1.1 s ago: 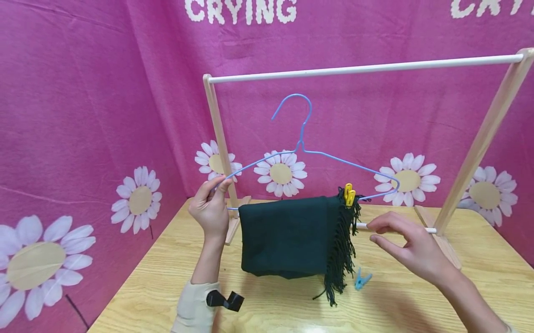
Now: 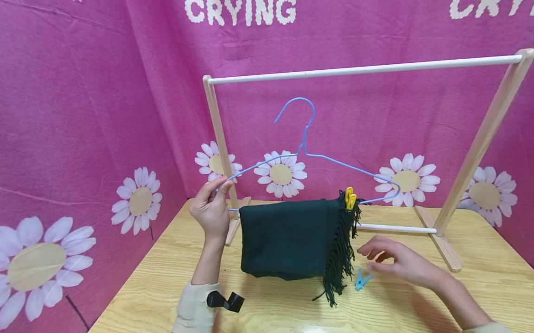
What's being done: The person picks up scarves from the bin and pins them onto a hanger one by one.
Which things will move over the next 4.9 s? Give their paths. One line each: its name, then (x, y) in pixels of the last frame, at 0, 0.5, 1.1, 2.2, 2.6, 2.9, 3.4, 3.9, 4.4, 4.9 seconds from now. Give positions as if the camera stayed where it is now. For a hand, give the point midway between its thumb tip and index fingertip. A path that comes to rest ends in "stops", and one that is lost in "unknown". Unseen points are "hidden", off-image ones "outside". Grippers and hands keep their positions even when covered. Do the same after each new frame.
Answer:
blue wire hanger: (303, 154) (304, 156) (305, 156) (306, 157) (308, 157) (310, 154) (316, 155) (320, 154) (327, 154) (329, 155)
dark green fringed scarf: (299, 240) (299, 240) (300, 241) (300, 241) (299, 240) (302, 240) (307, 241) (311, 243) (319, 246) (320, 247)
yellow clothespin: (350, 199) (351, 200) (352, 201) (352, 200) (353, 199) (355, 192) (364, 192) (367, 197) (376, 198) (379, 200)
light blue clothespin: (361, 280) (361, 280) (361, 281) (360, 251) (349, 231) (332, 224) (307, 208) (293, 202) (279, 199) (275, 202)
left hand: (235, 179) (236, 179) (238, 180) (239, 180) (240, 180) (243, 181) (246, 182) (249, 183) (253, 185) (255, 186)
right hand: (362, 255) (358, 265) (360, 272) (363, 243) (354, 228) (336, 220) (309, 206) (290, 199) (278, 198) (273, 199)

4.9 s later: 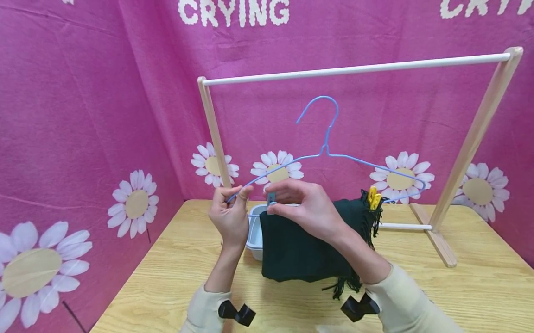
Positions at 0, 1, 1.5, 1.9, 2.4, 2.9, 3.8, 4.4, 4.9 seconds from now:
blue wire hanger: (325, 154) (334, 164) (332, 160) (319, 155) (312, 153) (311, 153) (313, 156) (315, 154) (309, 156)
dark green fringed scarf: (317, 246) (315, 253) (315, 252) (309, 247) (307, 241) (307, 241) (310, 244) (314, 242) (309, 244)
yellow clothespin: (374, 198) (378, 216) (377, 210) (366, 200) (360, 202) (362, 197) (365, 202) (370, 201) (366, 205)
light blue clothespin: (271, 202) (266, 221) (265, 217) (258, 210) (254, 208) (253, 208) (254, 209) (256, 208) (251, 208)
left hand: (251, 187) (251, 189) (250, 188) (244, 185) (238, 185) stops
right hand: (269, 199) (266, 210) (264, 208) (279, 198) (347, 181) (383, 185) (385, 187) (389, 190) (388, 195)

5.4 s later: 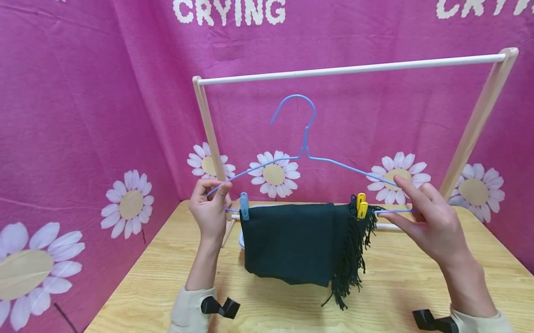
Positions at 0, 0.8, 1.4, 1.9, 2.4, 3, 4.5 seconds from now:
blue wire hanger: (305, 157) (304, 158) (330, 141) (336, 136) (331, 135) (340, 128) (373, 97)
dark green fringed scarf: (305, 245) (307, 243) (321, 230) (325, 226) (330, 223) (341, 216) (368, 179)
yellow clothespin: (361, 206) (362, 204) (383, 195) (387, 191) (385, 187) (395, 180) (414, 149)
light blue clothespin: (244, 206) (246, 205) (260, 185) (268, 180) (272, 179) (283, 172) (319, 135)
right hand: (387, 197) (390, 197) (413, 190) (414, 189) (414, 182) (425, 174) (441, 149)

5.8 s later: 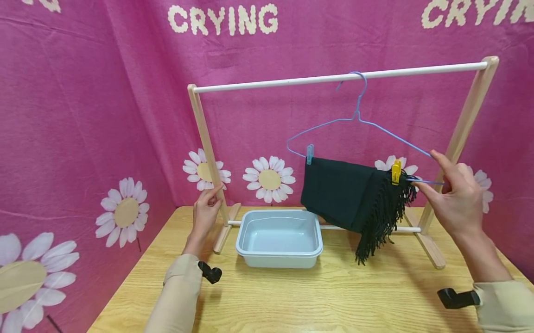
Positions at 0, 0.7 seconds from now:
right hand: (417, 166) (429, 173)

